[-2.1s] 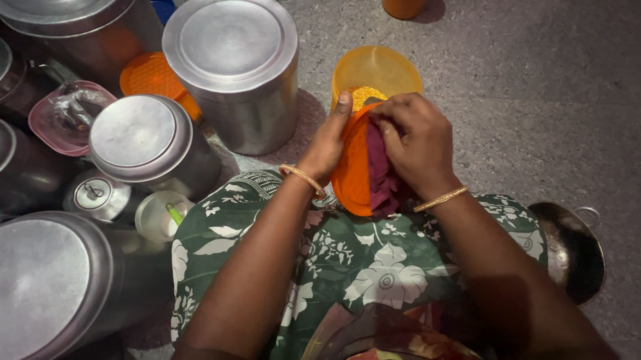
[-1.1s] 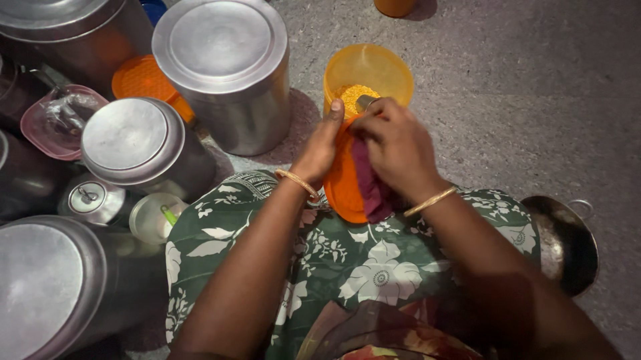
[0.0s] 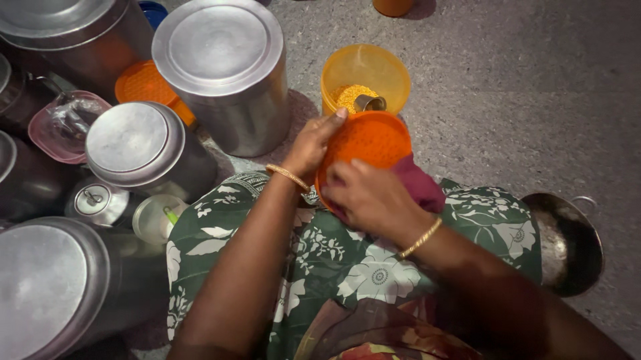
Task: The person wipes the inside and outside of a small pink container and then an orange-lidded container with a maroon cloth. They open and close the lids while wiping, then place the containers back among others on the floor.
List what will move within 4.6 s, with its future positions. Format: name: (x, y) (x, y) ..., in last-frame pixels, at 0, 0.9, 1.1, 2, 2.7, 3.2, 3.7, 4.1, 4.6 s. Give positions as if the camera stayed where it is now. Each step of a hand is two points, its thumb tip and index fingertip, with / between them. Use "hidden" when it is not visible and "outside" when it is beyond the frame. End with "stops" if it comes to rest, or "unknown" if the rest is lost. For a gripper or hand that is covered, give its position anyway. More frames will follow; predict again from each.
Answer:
orange plastic lid: (365, 156) (352, 124) (354, 124) (372, 126) (359, 123) (356, 156) (355, 152) (371, 130) (378, 117)
maroon cloth: (416, 187) (373, 212) (367, 225) (357, 221) (402, 189) (397, 198) (389, 183) (410, 188) (395, 199)
left hand: (338, 109)/(355, 124) (302, 92)/(321, 92) (309, 93)/(322, 99) (320, 105)/(340, 102) (310, 96)/(327, 91) (331, 122)/(342, 115) (333, 118)/(342, 114) (333, 103)/(339, 103) (329, 114)/(330, 94)
right hand: (337, 206)/(326, 196) (367, 182)/(367, 171) (353, 197)/(341, 175) (334, 178)/(328, 140) (401, 134)/(395, 102) (372, 142)/(363, 107) (379, 134)/(376, 106) (414, 133)/(419, 122) (404, 146)/(392, 149)

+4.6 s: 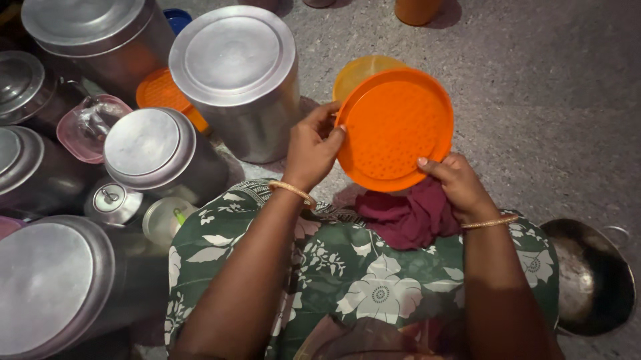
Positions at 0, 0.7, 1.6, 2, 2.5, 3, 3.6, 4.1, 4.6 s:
orange plastic lid: (395, 130) (389, 136) (390, 138) (390, 138) (391, 138) (434, 111) (383, 118) (382, 95) (383, 107)
translucent yellow-orange container: (365, 69) (365, 69) (365, 69) (365, 69) (365, 69) (365, 69) (365, 69) (365, 69) (400, 93)
maroon cloth: (411, 214) (409, 216) (409, 216) (407, 217) (408, 217) (413, 195) (399, 193) (406, 179) (411, 183)
left hand: (343, 127)/(346, 107) (335, 128)/(340, 115) (336, 135)/(344, 112) (338, 134)/(342, 111) (338, 133)/(343, 107) (340, 127)/(341, 100) (347, 123)/(325, 99) (346, 103)/(340, 108) (343, 100)/(337, 107)
right hand: (421, 160)/(409, 162) (417, 165)/(406, 168) (419, 165)/(407, 165) (418, 166)/(407, 166) (419, 165)/(408, 166) (457, 147)/(462, 141) (423, 148)/(422, 122) (421, 123)/(425, 95) (428, 113)/(419, 122)

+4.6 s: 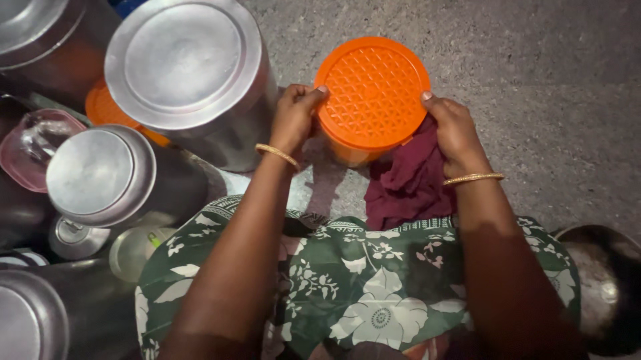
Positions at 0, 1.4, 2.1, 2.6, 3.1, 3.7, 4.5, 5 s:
orange plastic lid: (373, 93) (367, 146) (367, 146) (364, 137) (367, 150) (363, 137) (366, 148) (367, 141)
maroon cloth: (409, 182) (422, 200) (468, 162) (368, 167) (413, 150) (419, 159) (410, 175) (428, 177)
left hand: (324, 89)/(318, 96) (344, 91)/(322, 114) (331, 88)/(323, 109) (328, 89)/(323, 110) (331, 91)/(326, 108) stops
right hand: (428, 98)/(418, 108) (404, 114)/(417, 142) (522, 95)/(505, 110) (378, 161)/(349, 139) (393, 137)/(396, 115) (331, 189)/(322, 168) (400, 181)/(393, 182) (343, 183)/(332, 171)

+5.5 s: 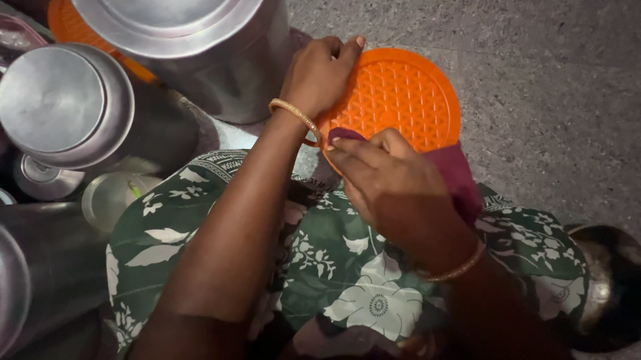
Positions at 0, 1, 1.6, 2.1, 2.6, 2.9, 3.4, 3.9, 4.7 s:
maroon cloth: (457, 180) (364, 128) (375, 122) (447, 164) (358, 145) (345, 153) (420, 187) (437, 168) (365, 168)
right hand: (348, 176)/(334, 150) (382, 155)/(365, 135) (388, 153)/(374, 130) (453, 112)/(459, 85) (374, 177)/(358, 162) (368, 185)/(351, 169) (425, 128)/(404, 113) (439, 121)/(428, 98) (363, 184)/(350, 147)

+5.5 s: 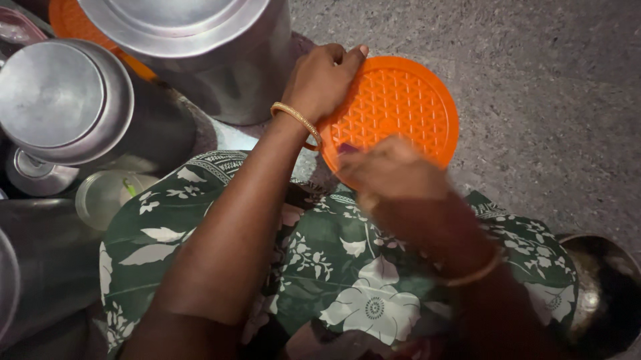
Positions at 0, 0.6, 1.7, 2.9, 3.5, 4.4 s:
orange plastic lid: (388, 124) (385, 125) (390, 121) (380, 128) (381, 130) (385, 109)
maroon cloth: (349, 151) (426, 124) (360, 151) (409, 165) (433, 179) (465, 168)
left hand: (360, 48)/(344, 69) (360, 48)/(345, 70) (364, 47)/(348, 69) (360, 48)/(344, 68) (360, 50)/(345, 70) (290, 22)/(364, 33)
right hand: (362, 186)/(344, 170) (413, 134)/(428, 106) (390, 171)/(363, 157) (415, 158)/(386, 137) (420, 120)/(409, 94) (332, 160)/(322, 149)

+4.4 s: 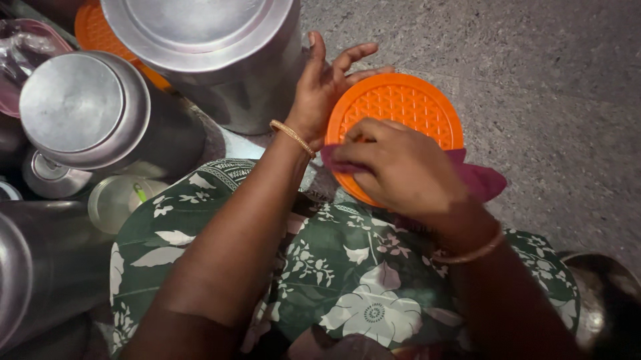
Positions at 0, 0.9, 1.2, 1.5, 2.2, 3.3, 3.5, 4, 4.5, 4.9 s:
orange plastic lid: (395, 122) (398, 123) (379, 72) (388, 66) (421, 56) (427, 37) (416, 30) (410, 21) (399, 18) (403, 18)
translucent yellow-orange container: hidden hidden (364, 138) (364, 133) (397, 123) (413, 102) (404, 95) (408, 87) (401, 68) (398, 73)
maroon cloth: (471, 180) (459, 153) (448, 151) (397, 163) (401, 164) (416, 167) (408, 163) (409, 168) (389, 152) (395, 152)
left hand: (308, 39)/(376, 51) (366, 86)/(375, 47) (333, 69)/(320, 29) (347, 73)/(334, 19) (390, 118)/(389, 62) (419, 81)/(415, 41) (408, 70)/(399, 37) (396, 58)/(387, 27) (387, 48)/(372, 27) (388, 51)/(374, 24)
right hand: (343, 168)/(333, 158) (492, 78)/(506, 43) (521, 76)/(547, 48) (448, 110)/(476, 93) (470, 83)/(451, 74) (470, 76)/(472, 54) (447, 79)/(474, 49) (455, 97)/(464, 63) (420, 111)/(421, 73) (431, 106)/(436, 64)

